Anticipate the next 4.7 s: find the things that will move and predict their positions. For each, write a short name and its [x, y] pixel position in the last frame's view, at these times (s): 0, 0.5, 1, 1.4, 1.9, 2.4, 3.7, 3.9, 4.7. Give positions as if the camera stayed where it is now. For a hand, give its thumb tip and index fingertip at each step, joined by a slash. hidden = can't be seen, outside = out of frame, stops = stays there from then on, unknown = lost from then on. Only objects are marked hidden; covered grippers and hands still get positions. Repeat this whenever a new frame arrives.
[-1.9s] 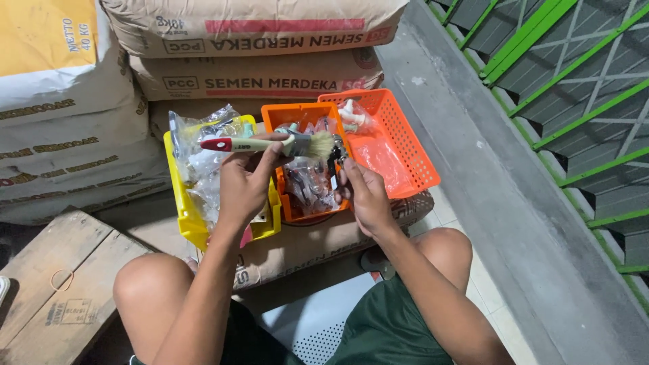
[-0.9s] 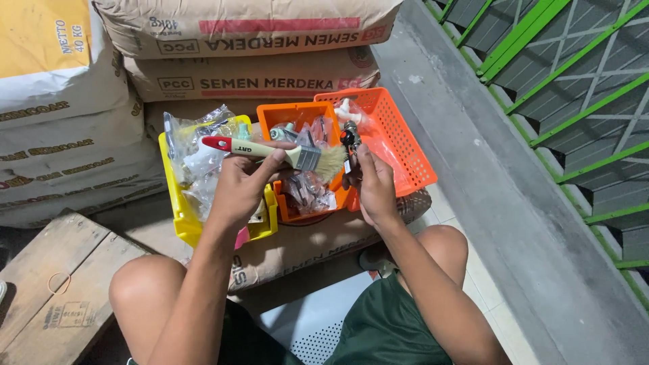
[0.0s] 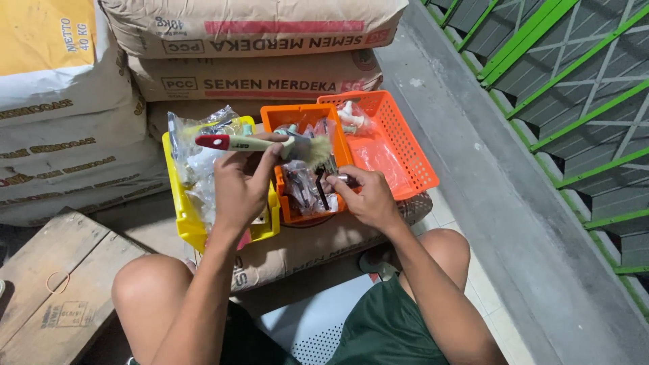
paintbrush with red-tipped cream handle: [266, 146] [288, 160] [287, 155] [275, 147] [320, 176] [327, 171] [375, 156] [374, 147] [380, 164]
chrome faucet with black lever: [331, 172] [336, 156] [333, 169] [331, 161] [327, 180] [322, 199] [301, 165] [302, 169] [317, 173]
left hand: [278, 147]/[285, 137] [295, 168]/[303, 156] [294, 158]/[302, 148] [282, 143]/[289, 137] [321, 168]/[334, 168] [317, 163]/[325, 178] [278, 151]/[301, 146] [282, 149]/[305, 147] [306, 153]/[323, 157]
right hand: [331, 182]/[334, 186] [344, 175]/[339, 182] [339, 174]/[337, 184] [337, 173]/[335, 190] [321, 186]/[316, 168] [328, 178]/[332, 181] [387, 155]/[369, 122] [361, 175]/[351, 138] [370, 155]/[354, 160]

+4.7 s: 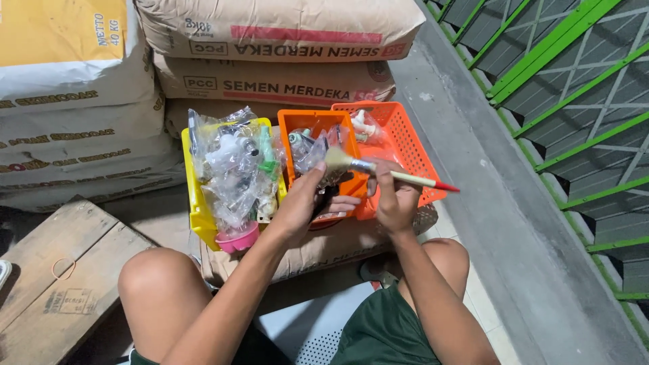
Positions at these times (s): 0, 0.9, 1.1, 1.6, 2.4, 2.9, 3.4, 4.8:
paintbrush with red-tipped cream handle: [391, 174] [378, 180] [368, 198] [371, 180] [365, 181] [358, 194] [364, 184] [357, 207]
chrome faucet with black lever: [329, 179] [313, 182] [315, 168] [309, 182] [307, 180] [310, 182] [312, 182] [314, 166]
left hand: [321, 159]/[335, 164] [302, 153]/[317, 153] [303, 153]/[318, 152] [298, 155]/[315, 153] [297, 148]/[310, 145] [303, 151]/[318, 157] [305, 150]/[327, 154] [304, 150]/[320, 150]
right hand: [381, 165]/[366, 169] [356, 170]/[347, 163] [333, 193]/[325, 191] [350, 180]/[346, 181] [348, 173]/[339, 180] [331, 188]/[323, 182] [348, 181]/[339, 179] [334, 197]/[324, 192]

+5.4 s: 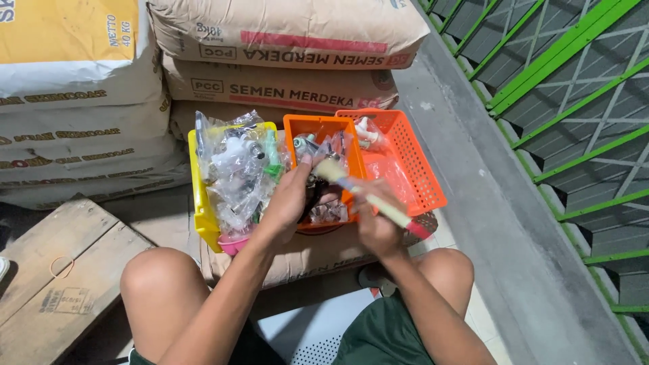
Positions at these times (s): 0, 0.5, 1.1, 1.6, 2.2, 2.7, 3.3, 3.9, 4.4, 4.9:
paintbrush with red-tipped cream handle: [372, 198] [360, 221] [393, 192] [396, 194] [373, 178] [341, 185] stops
chrome faucet with black lever: [315, 180] [316, 165] [312, 168] [320, 176] [311, 156] [330, 169] [415, 174] [388, 176] [408, 162] [378, 186]
small clear plastic bag: [389, 177] [389, 177] [389, 177] [389, 177] [389, 177] [389, 177] [389, 177] [382, 179] [402, 164] [366, 175]
left hand: [308, 153]/[327, 156] [306, 151]/[327, 150] [322, 158]/[328, 152] [323, 162]/[334, 164] [305, 156]/[313, 147] [321, 162]/[331, 157] [360, 191]/[357, 170] [317, 177]/[320, 161] [320, 193]/[322, 179] [336, 213]/[349, 185]
right hand: [357, 192]/[347, 204] [320, 214]/[313, 202] [382, 186]/[369, 173] [384, 185]/[375, 160] [358, 175]/[368, 195] [379, 161]/[376, 149] [430, 153]/[412, 161] [383, 188]/[393, 189] [398, 165]/[403, 172] [367, 170]/[368, 177]

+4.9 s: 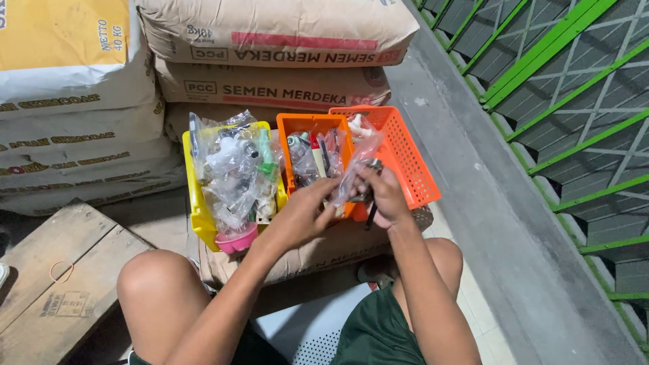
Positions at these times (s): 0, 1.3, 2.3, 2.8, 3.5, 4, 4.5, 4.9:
chrome faucet with black lever: [372, 180] [379, 166] [378, 162] [362, 148] [346, 155] [355, 143] [341, 154] [346, 162]
small clear plastic bag: [356, 168] [357, 143] [322, 139] [322, 136] [330, 136] [345, 132] [334, 145] [338, 151]
left hand: [331, 207]/[343, 180] [338, 156]/[330, 166] [314, 142]/[309, 160] [343, 175]/[336, 176] [353, 180]/[347, 175] [350, 179]/[349, 174] [354, 185]/[344, 175] [331, 140]/[282, 91]
right hand: [360, 165]/[361, 172] [401, 141]/[382, 136] [397, 146]/[395, 156] [385, 148]/[386, 157] [359, 167]/[360, 168] [377, 152]/[371, 146] [360, 164]/[349, 147] [370, 161]/[351, 144]

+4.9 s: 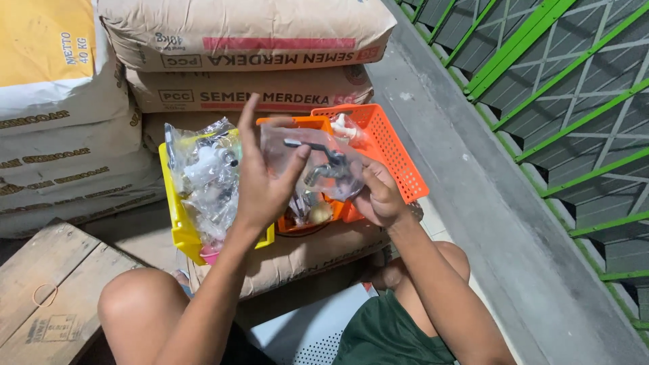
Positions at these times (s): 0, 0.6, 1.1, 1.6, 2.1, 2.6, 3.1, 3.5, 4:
chrome faucet with black lever: [330, 165] [321, 161] [337, 181] [334, 184] [320, 176] [338, 178] [333, 188] [325, 183] [324, 182]
small clear plastic bag: [312, 160] [317, 157] [333, 184] [327, 185] [315, 173] [333, 173] [332, 183] [325, 176] [321, 176]
left hand: [311, 145]/[256, 94] [318, 158]/[317, 148] [329, 168]/[340, 163] [326, 168]/[331, 163] [294, 147]/[306, 147] [331, 184]/[336, 167] [323, 176]/[336, 163] [316, 175]/[327, 163] [318, 173]/[327, 159]
right hand: [354, 163]/[334, 147] [338, 178]/[337, 143] [346, 176]/[336, 161] [346, 162]/[345, 142] [318, 186]/[322, 154] [356, 162]/[351, 165] [359, 163]/[353, 169] [351, 161]/[345, 161] [340, 166]/[338, 164]

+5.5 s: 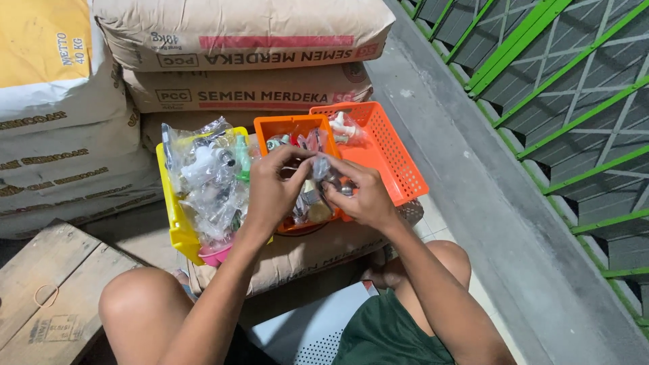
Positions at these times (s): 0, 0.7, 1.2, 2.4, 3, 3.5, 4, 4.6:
chrome faucet with black lever: [333, 178] [332, 179] [338, 180] [388, 140] [354, 152] hidden hidden hidden
small clear plastic bag: [329, 175] [328, 177] [334, 177] [386, 140] [353, 151] hidden hidden hidden
left hand: [313, 161]/[315, 155] [312, 162]/[310, 154] [325, 170]/[325, 160] [267, 131]/[274, 112] [264, 132]/[273, 117] [270, 138]/[275, 122] [278, 148]/[279, 136] [268, 149]/[273, 138]
right hand: [325, 189]/[324, 158] [328, 188]/[321, 158] [332, 188]/[328, 157] [395, 138]/[402, 130] [351, 159]/[361, 143] [325, 174]/[316, 160] [324, 168]/[321, 134] [324, 171]/[319, 149]

